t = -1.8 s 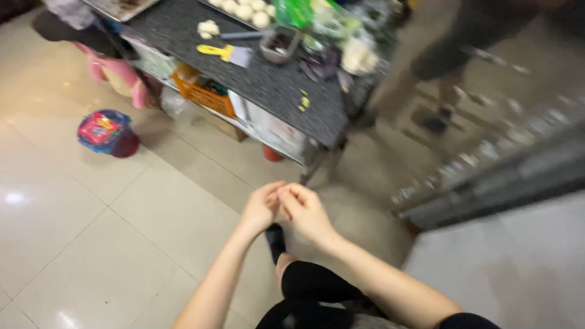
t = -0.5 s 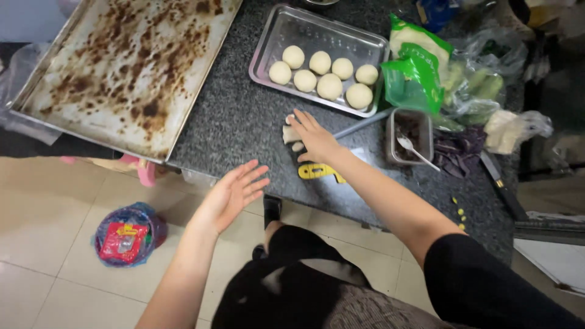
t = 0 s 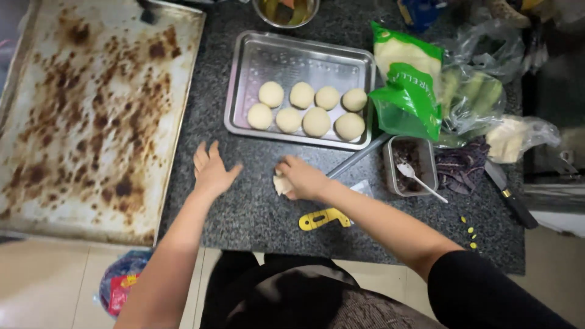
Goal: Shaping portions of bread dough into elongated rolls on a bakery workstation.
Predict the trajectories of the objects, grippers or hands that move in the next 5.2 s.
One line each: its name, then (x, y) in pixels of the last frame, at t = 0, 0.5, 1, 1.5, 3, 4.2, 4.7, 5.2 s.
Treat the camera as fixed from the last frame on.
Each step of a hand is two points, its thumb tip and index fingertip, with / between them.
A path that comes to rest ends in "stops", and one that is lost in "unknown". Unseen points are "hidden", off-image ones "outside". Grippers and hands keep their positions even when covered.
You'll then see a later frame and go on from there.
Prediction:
irregular dough scrap: (282, 185) (276, 117) (266, 62) (267, 72) (267, 72) (267, 72) (267, 72) hidden
portion of bread dough: (260, 116) (260, 116) (260, 116) (252, 112) (258, 171) hidden (252, 188) (252, 188)
gray rolling pin: (356, 156) (356, 156) (356, 156) (356, 156) (356, 156) (323, 184) (259, 191) (259, 190)
yellow-handled dough scraper: (336, 213) (336, 213) (336, 213) (336, 213) (351, 199) (361, 207) stops
left hand: (241, 167)/(213, 141) (254, 179)/(210, 126) (253, 177)/(210, 125) (252, 176)/(211, 124) (270, 182)/(262, 158) (280, 176)/(267, 143) (237, 175)/(226, 148) (241, 154)/(221, 130)
right hand: (289, 196)/(276, 167) (276, 127)/(280, 103) (260, 75)/(263, 49) (251, 124)/(248, 101) (326, 239)/(325, 234) (310, 225)/(325, 211) (267, 201)/(273, 180) (272, 167)/(291, 147)

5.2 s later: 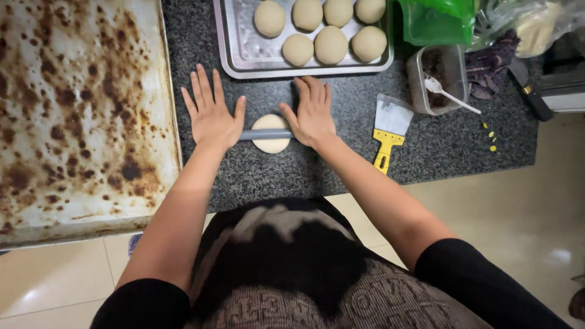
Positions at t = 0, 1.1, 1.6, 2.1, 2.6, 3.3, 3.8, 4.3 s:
gray rolling pin: (265, 134) (253, 132) (258, 130) (266, 132) (264, 133) (269, 145) (283, 169) (297, 189)
left hand: (242, 98)/(211, 70) (234, 178)/(228, 181) (238, 181)/(230, 172) (246, 105)/(234, 84) (228, 93)/(221, 91) (238, 116)/(218, 84) (250, 161)/(231, 137) (265, 197)/(253, 168)
right hand: (281, 107)/(300, 80) (284, 101)/(294, 84) (282, 105)/(293, 86) (286, 101)/(295, 88) (289, 104)/(292, 91) (291, 117)/(300, 92) (298, 166)/(313, 139) (314, 197)/(325, 170)

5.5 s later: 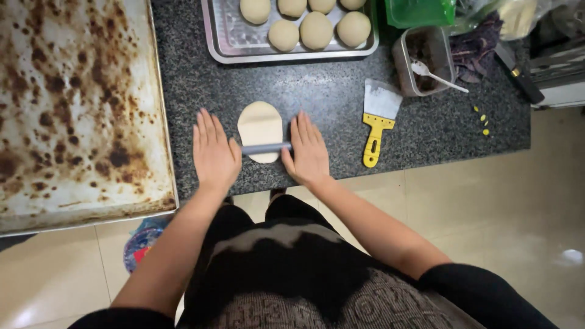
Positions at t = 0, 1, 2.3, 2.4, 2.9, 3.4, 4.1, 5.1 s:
portion of bread dough: (261, 132) (269, 136) (271, 124) (271, 127) (275, 136) (268, 130) (267, 136) (273, 139)
gray rolling pin: (265, 148) (347, 24) (362, 81) stops
left hand: (233, 142)/(210, 116) (255, 117)/(261, 98) (274, 149)/(273, 126) (274, 150)/(274, 129) (268, 145)/(266, 117) (269, 157)/(267, 133) (269, 163)/(267, 139) (271, 172)/(270, 145)
right hand: (284, 148)/(297, 117) (323, 79)/(324, 60) (281, 148)/(277, 131) (282, 151)/(278, 135) (286, 130)/(278, 115) (279, 152)/(273, 135) (276, 160)/(273, 141) (289, 158)/(280, 144)

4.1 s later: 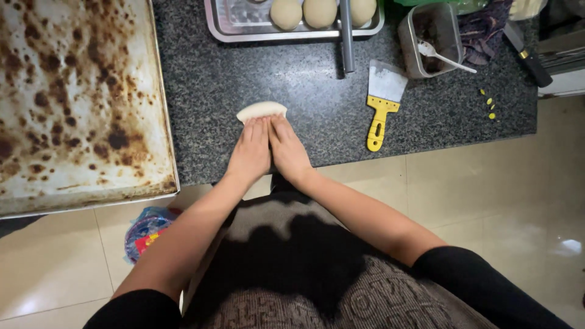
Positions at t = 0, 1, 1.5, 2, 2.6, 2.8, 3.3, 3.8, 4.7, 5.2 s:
portion of bread dough: (261, 111) (267, 114) (270, 124) (271, 121) (273, 113) (272, 113) (273, 113) (275, 114) (273, 120) (272, 122)
left hand: (266, 143)/(263, 118) (267, 151)/(266, 123) (272, 161)/(270, 133) (264, 147)/(266, 124) (265, 124)/(266, 108) (265, 124)/(265, 108) (264, 125)/(265, 108) (264, 130)/(266, 111) (271, 152)/(273, 127) (268, 158)/(270, 132)
right hand: (273, 140)/(269, 120) (285, 136)/(275, 122) (280, 154)/(276, 136) (287, 138)/(283, 126) (279, 115)/(281, 110) (276, 115)/(278, 112) (302, 113)/(303, 113) (335, 159)/(342, 161) (287, 152)/(281, 130) (290, 146)/(281, 131)

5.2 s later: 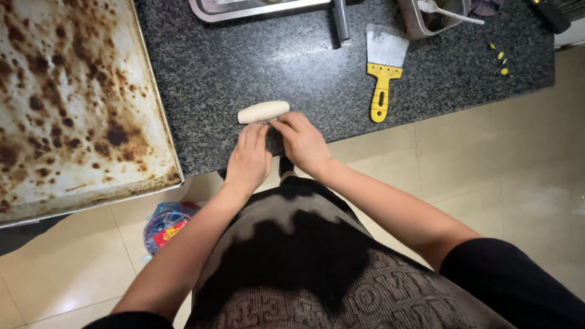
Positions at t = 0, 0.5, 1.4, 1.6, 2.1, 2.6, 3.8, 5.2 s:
portion of bread dough: (263, 112) (265, 115) (256, 86) (254, 79) (253, 71) hidden (245, 97) (215, 26)
gray rolling pin: (341, 18) (341, 18) (341, 18) (341, 18) (341, 18) (341, 18) (341, 18) outside
left hand: (263, 150)/(262, 124) (264, 147)/(264, 124) (252, 85)/(229, 55) (247, 40)/(225, 8) (257, 41)/(228, 7) (256, 60)/(235, 29) (232, 122)/(236, 106) outside
right hand: (284, 136)/(273, 122) (281, 147)/(272, 125) (248, 84)/(254, 52) (245, 42)/(250, 7) (246, 40)/(254, 3) (250, 57)/(257, 18) (267, 106)/(258, 90) (317, 19)/outside

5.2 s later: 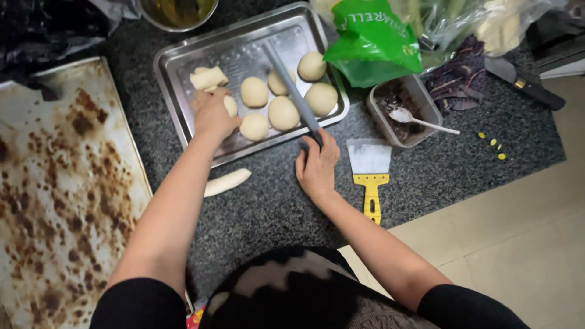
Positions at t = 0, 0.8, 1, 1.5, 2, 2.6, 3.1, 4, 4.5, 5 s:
portion of bread dough: (226, 107) (239, 226) (239, 228) (240, 235) stops
gray rolling pin: (292, 93) (281, 103) (276, 107) (231, 204) (215, 214) (225, 238) (243, 235) (237, 228) (253, 257) (253, 263)
large stained baking sheet: (64, 201) (64, 201) (64, 201) (64, 201) (63, 237) (75, 242) stops
left hand: (238, 121)/(228, 93) (258, 228)/(240, 205) (267, 211)/(241, 187) (229, 214)/(197, 199) (173, 247)/(139, 245) (166, 236)/(130, 229) (212, 199)/(177, 187) (215, 209)/(175, 190) (232, 244)/(210, 227) (236, 266)/(220, 246)
right hand: (303, 153)/(307, 137) (305, 147)/(308, 135) (310, 152)/(311, 144) (280, 203)/(281, 188) (270, 208)/(269, 193) (275, 217)/(268, 206) (270, 199)/(277, 174) (271, 196)/(279, 166) (291, 251)/(294, 221) (301, 249)/(297, 231)

